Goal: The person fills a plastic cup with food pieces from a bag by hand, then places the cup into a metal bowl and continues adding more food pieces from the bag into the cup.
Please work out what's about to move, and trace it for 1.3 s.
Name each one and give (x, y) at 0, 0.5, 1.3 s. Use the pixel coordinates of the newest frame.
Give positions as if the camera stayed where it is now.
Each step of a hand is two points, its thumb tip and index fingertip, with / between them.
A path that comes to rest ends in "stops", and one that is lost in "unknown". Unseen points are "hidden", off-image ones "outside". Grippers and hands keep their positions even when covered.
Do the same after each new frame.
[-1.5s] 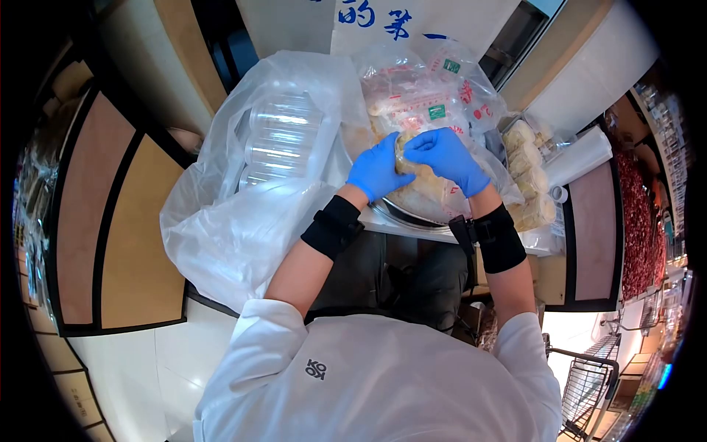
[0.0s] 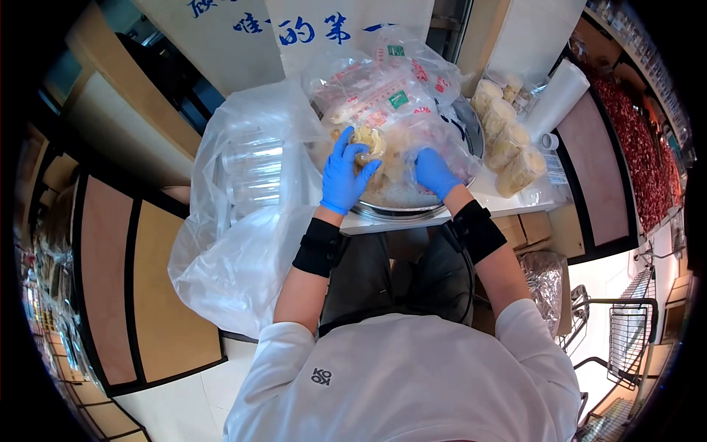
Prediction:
right hand: (406, 164)/(405, 158) (403, 167)/(402, 164) (438, 148)/(439, 145)

